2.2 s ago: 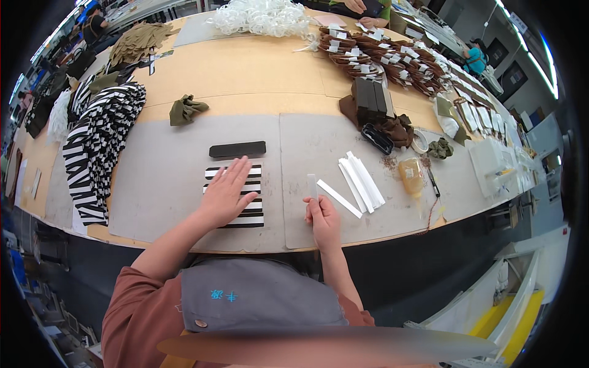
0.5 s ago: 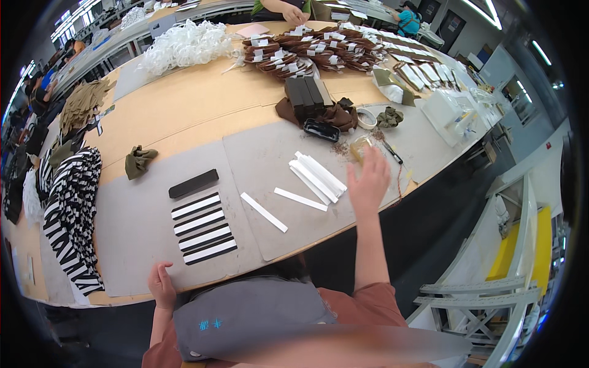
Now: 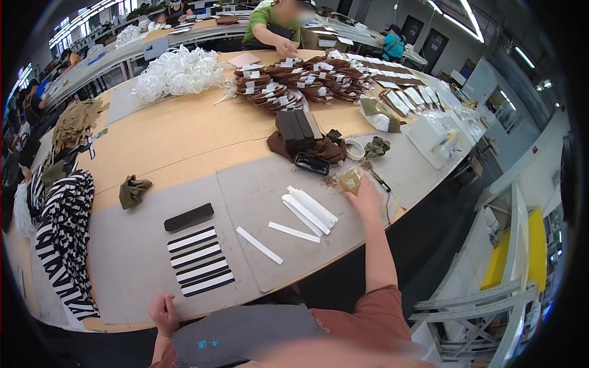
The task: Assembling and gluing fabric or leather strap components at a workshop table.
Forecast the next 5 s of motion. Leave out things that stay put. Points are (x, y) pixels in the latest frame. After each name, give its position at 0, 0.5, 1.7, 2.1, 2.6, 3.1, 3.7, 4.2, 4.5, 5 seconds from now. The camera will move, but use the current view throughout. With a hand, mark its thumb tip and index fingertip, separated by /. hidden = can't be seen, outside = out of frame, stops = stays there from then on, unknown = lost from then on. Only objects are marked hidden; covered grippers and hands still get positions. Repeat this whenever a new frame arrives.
amber glue squeeze bottle: (350, 181) (312, 122) (268, 36) stops
left hand: (166, 295)/(171, 299) (171, 297)/(175, 300) (175, 308)/(176, 311) (172, 294)/(173, 298) (176, 290)/(175, 294) (175, 289)/(174, 293) (174, 287)/(173, 291) (171, 286)/(171, 290) (171, 294)/(171, 294) (202, 293)/(197, 278)
right hand: (347, 195)/(364, 176) (323, 123)/(320, 113) (240, 80)/(238, 80) (153, 343)/(148, 322) unknown

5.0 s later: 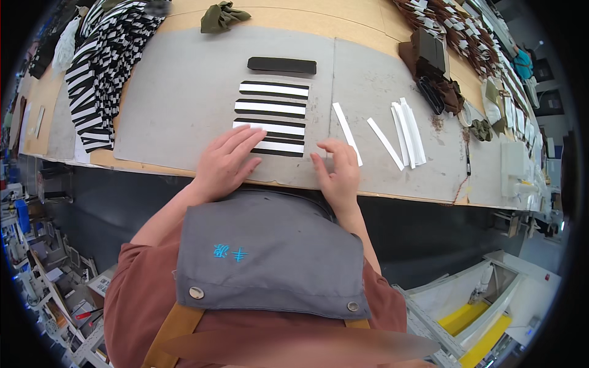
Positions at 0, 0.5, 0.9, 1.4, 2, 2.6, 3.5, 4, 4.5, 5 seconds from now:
bunch of black straps with white stripes: (271, 119) (271, 119) (280, 124) (277, 125) (274, 128) (276, 136) (270, 151) (186, 99) (81, 95) hidden
left hand: (254, 156)/(260, 135) (287, 133)/(286, 90) (287, 109)/(287, 80) (277, 98)/(279, 88) (268, 113)/(276, 99) (256, 131)/(263, 116) (250, 153)/(260, 140) (179, 108)/(190, 91) (83, 103)/(84, 93) (112, 83)/(110, 76)
right hand: (315, 153)/(322, 147) (323, 147)/(326, 141) (331, 151)/(331, 148) (332, 149)/(331, 148) (328, 150)/(327, 149) (321, 149)/(321, 147) (321, 147)/(321, 146) (335, 149)/(335, 150) (337, 146)/(337, 148) (324, 150)/(330, 153)

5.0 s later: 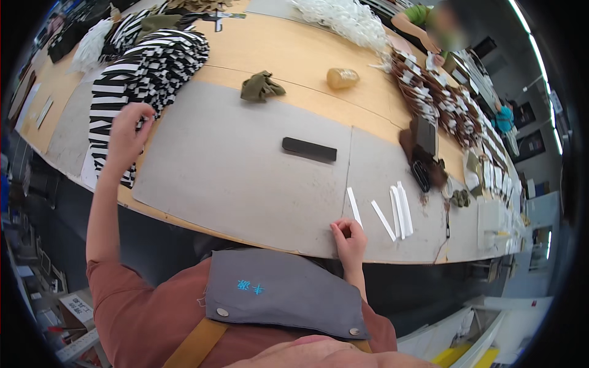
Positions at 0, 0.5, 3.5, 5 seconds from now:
left hand: (148, 121)/(149, 113) (322, 106)/(329, 86) outside (275, 151)/(281, 139)
right hand: (334, 225)/(339, 227) (337, 227)/(336, 228) (368, 214)/(372, 207) (317, 154)/(324, 147)

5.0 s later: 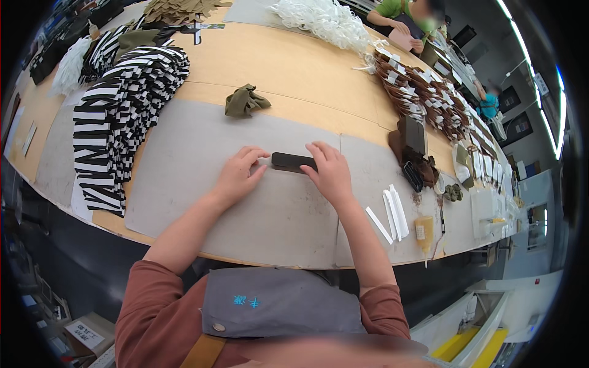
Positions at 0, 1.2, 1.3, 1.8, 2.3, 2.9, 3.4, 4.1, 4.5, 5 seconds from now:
black strap piece: (294, 161) (293, 163) (293, 163) (285, 231) (284, 240) stops
black strap piece: hidden hidden hidden hidden (298, 165) (279, 215) (282, 224) stops
left hand: (262, 168)/(266, 155) (262, 168)/(265, 161) (261, 166)/(265, 158) (259, 163)/(263, 152) (261, 168)/(263, 155) (260, 211)/(265, 197) (271, 269)/(283, 248) (257, 261)/(274, 243) (263, 245)/(277, 228) (264, 242)/(271, 231)
right hand: (304, 167)/(311, 159) (304, 173)/(308, 172) (305, 171)/(308, 171) (295, 238)/(294, 233) (316, 174)/(316, 166) (306, 219)/(300, 210) (305, 232)/(299, 218) (311, 249)/(314, 231) (315, 170)/(319, 153) (316, 176)/(314, 164)

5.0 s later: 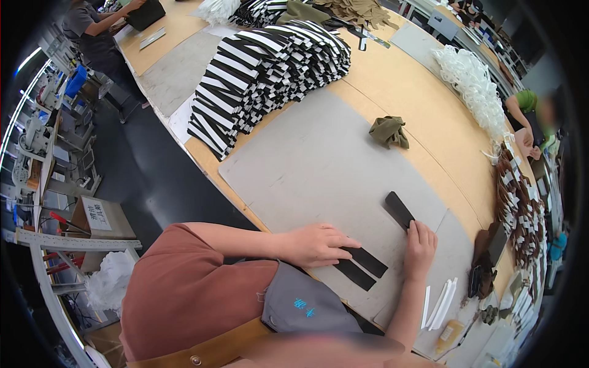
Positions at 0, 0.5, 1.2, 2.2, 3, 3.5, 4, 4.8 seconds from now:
black strap piece: (400, 211) (400, 216) (365, 238) (374, 243) stops
black strap piece: hidden hidden hidden (401, 211) (404, 214) (402, 212) (405, 214) (386, 228)
left hand: (334, 263)/(347, 257) (332, 264)/(347, 259) (330, 252)/(351, 242) (98, 293)/(100, 313) (68, 177)/(68, 188) (196, 337)/(195, 333) (378, 199)/(385, 195) (358, 222)/(374, 215)
right hand: (409, 232)/(414, 222) (409, 232)/(411, 229) (379, 257)/(383, 250) (400, 228)/(409, 219) (404, 227)/(409, 218) (402, 225)/(408, 216) (408, 231)/(408, 225) (394, 245)/(395, 239)

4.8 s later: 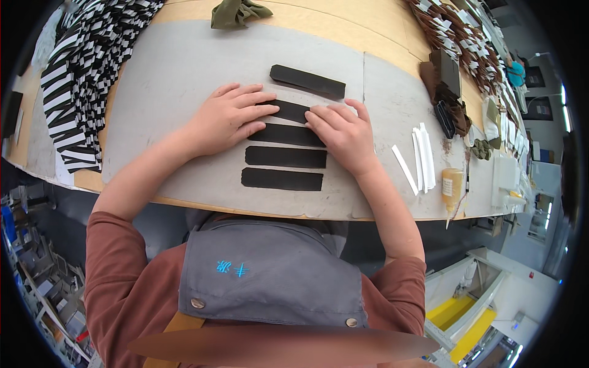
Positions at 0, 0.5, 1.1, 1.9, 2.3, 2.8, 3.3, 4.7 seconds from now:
amber glue squeeze bottle: (451, 188) (451, 188) (451, 188) (431, 220) (380, 224) (387, 224) (385, 232) (379, 234)
left hand: (260, 124)/(273, 106) (261, 143)/(272, 109) (263, 137)/(274, 108) (241, 180)/(253, 161) (239, 204)/(249, 178) (243, 203)/(249, 180) (242, 202)/(246, 186) (241, 202)/(247, 189)
right hand: (319, 123)/(315, 116) (332, 98)/(329, 88) (458, 170)/(476, 169) (436, 238)/(436, 197) (365, 243)/(384, 193) (376, 239)/(393, 194) (369, 253)/(394, 200) (364, 256)/(385, 201)

